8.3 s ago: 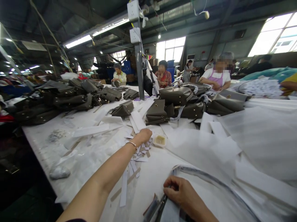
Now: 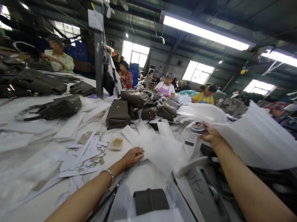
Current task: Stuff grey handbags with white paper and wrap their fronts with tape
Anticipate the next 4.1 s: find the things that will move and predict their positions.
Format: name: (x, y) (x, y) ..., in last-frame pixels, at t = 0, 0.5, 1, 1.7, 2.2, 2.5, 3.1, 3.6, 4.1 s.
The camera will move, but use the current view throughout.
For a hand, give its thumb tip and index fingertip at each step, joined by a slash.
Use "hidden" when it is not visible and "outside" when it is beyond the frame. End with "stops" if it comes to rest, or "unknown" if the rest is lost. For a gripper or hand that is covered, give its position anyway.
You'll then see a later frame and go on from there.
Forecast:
grey handbag with wrapped front: (149, 205) (149, 205) (149, 205) (149, 205) (149, 205) (149, 205) outside outside outside
coiled grey strap: (198, 128) (154, 149) (136, 161) (154, 181) (143, 180) (132, 167) (135, 178) (124, 190) (132, 184)
white foam sheet: (260, 137) (198, 133) stops
translucent white wrapping sheet: hidden hidden (213, 200) outside (221, 219) (213, 200) (199, 170) stops
left hand: (144, 155)/(144, 158) (149, 145)/(148, 142) (133, 151)/(134, 145) (152, 174)/(159, 180) (153, 170)/(155, 171) (129, 160)/(130, 156) (134, 170)/(133, 164) (123, 179)/(122, 174) (129, 175)/(129, 171)
right hand: (199, 115)/(195, 121) (152, 133)/(152, 144) (164, 150)/(166, 145) outside unknown

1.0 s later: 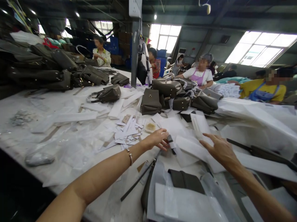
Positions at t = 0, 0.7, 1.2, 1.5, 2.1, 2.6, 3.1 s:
grey handbag with wrapped front: (181, 196) (181, 196) (181, 196) (181, 196) (191, 200) (175, 217) (166, 221)
coiled grey strap: (171, 144) (187, 165) (177, 161) (166, 148) (169, 157) (160, 164) (166, 161)
translucent white wrapping sheet: (271, 207) outside outside (269, 207) (252, 171) stops
left hand: (168, 135)/(168, 130) (186, 159)/(194, 166) (187, 155)/(189, 157) (164, 141)/(164, 138) (168, 151)/(166, 146) (159, 155)/(158, 151) (163, 154)/(162, 150)
right hand: (201, 141)/(203, 136) outside unknown

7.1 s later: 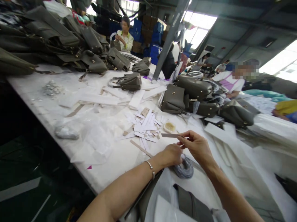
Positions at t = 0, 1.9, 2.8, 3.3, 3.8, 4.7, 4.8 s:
coiled grey strap: hidden (191, 166) (189, 176) (187, 174) (186, 174) (186, 170) (189, 171)
small paper strip: (171, 136) (191, 158) (190, 165) (187, 161) (188, 166) (189, 164) (193, 164)
right hand: (177, 136)/(179, 138) (202, 169)/(195, 166) (195, 164)/(194, 168) (190, 166)/(190, 160) (191, 164)/(191, 165) (192, 167)/(188, 162) (201, 172)/(198, 166)

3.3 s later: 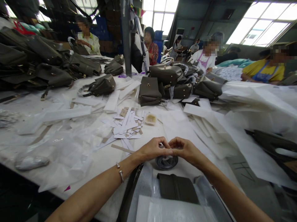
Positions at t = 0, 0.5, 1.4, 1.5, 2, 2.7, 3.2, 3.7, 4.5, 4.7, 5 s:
coiled grey strap: (167, 160) (166, 160) (164, 157) (164, 156) (162, 150) (164, 150) (165, 150) (167, 150) (168, 151) (168, 151) (166, 153)
small paper strip: (165, 148) (167, 152) (166, 149) (168, 149) (164, 144) (166, 146) (167, 147) (167, 149) (170, 155) (169, 155) (167, 150)
left hand: (173, 153)/(168, 150) (167, 155)/(169, 146) (168, 152)/(166, 148) (168, 151)/(165, 149) (169, 150)/(163, 148) (176, 160)/(168, 155) (177, 162)/(169, 156) (169, 159)/(169, 162) (168, 164)/(167, 169) (168, 165)/(168, 170) (164, 157)/(165, 160)
right hand: (168, 152)/(169, 146) (169, 149)/(170, 150) (170, 152)/(166, 149) (177, 154)/(173, 150) outside outside outside (263, 219)/(249, 194) (170, 159)/(178, 162) (170, 160)/(178, 162) (167, 155)/(174, 164)

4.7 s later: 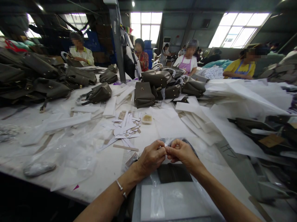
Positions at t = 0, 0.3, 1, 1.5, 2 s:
small paper strip: (166, 146) (163, 143) (160, 139) (157, 137) (157, 137)
left hand: (164, 152)/(165, 157) (160, 146)/(160, 148) (161, 146)/(157, 137) (146, 144)/(142, 140) (154, 141)/(150, 142)
right hand: (164, 147)/(173, 150) (163, 146)/(170, 152) (162, 143)/(161, 140) (221, 177)/(222, 180) (221, 217)/(203, 209)

